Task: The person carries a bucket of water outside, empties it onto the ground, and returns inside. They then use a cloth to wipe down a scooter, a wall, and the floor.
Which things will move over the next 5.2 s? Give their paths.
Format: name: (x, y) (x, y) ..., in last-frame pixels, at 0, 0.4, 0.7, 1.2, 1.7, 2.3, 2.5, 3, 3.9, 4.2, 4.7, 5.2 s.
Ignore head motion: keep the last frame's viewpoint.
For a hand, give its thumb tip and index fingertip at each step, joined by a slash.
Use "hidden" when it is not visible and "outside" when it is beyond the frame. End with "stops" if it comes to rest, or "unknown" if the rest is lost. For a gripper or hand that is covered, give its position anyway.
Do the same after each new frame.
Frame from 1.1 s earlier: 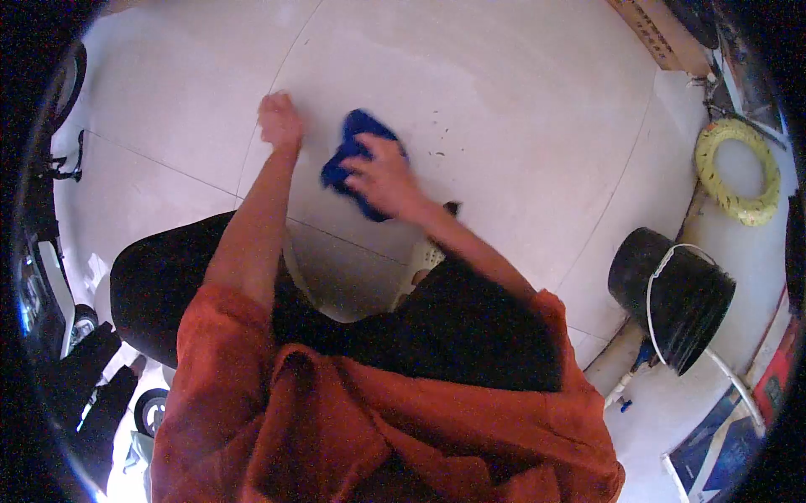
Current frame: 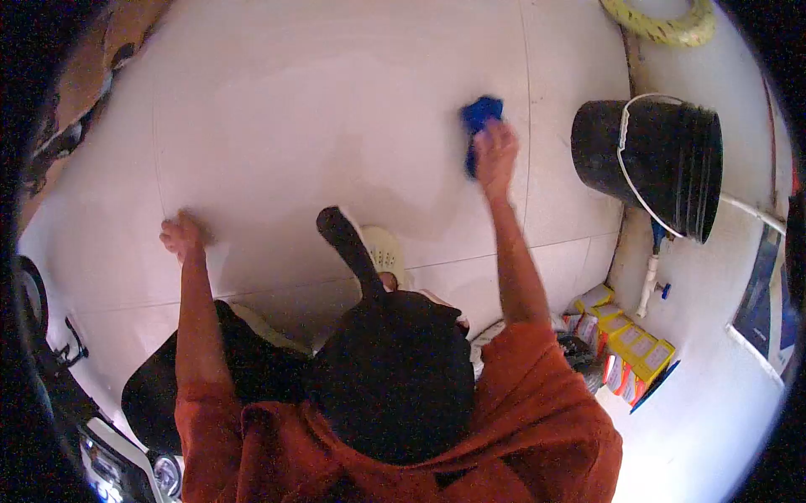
blue cloth: (482, 131) (527, 119) (514, 51) (347, 161) (564, 78) outside (455, 63) outside (404, 97) (485, 107) (353, 99) (390, 6)
left hand: (186, 215)/(171, 221) (183, 215)/(168, 225) (188, 219)/(171, 224) (205, 199)/(185, 201) (307, 102)/(276, 76) (316, 101)/(280, 72) unknown
right hand: (473, 141)/(483, 125) (504, 122)/(519, 105) (484, 43)/(497, 34) (359, 185)/(341, 173) (550, 71)/(566, 70) (456, 10)/outside (455, 91)/(446, 64) outside (408, 136)/(399, 107) (468, 124)/(481, 105) (379, 119)/(363, 106) (375, 28)/(391, 13)

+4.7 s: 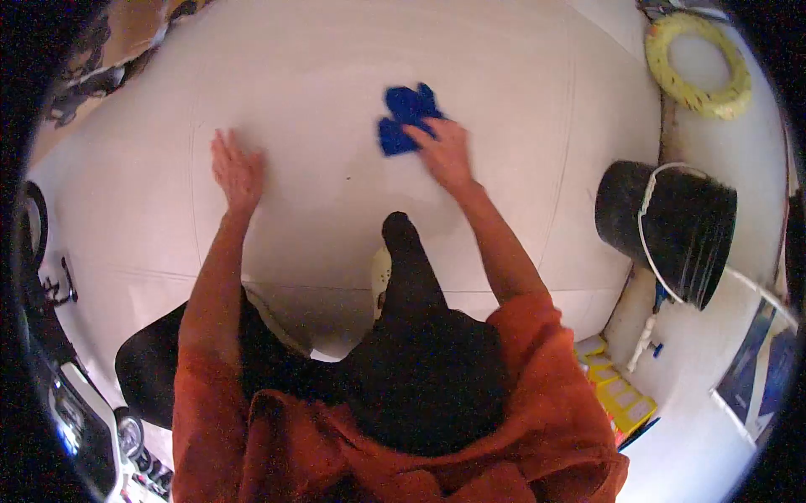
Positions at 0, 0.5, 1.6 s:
blue cloth: (409, 118) (460, 33) (700, 264)
left hand: (257, 154)/(232, 133) (219, 131)/(199, 127) (270, 333)/(328, 321)
right hand: (430, 144)/(419, 127) (442, 51)/(459, 40) (729, 258)/(699, 248)

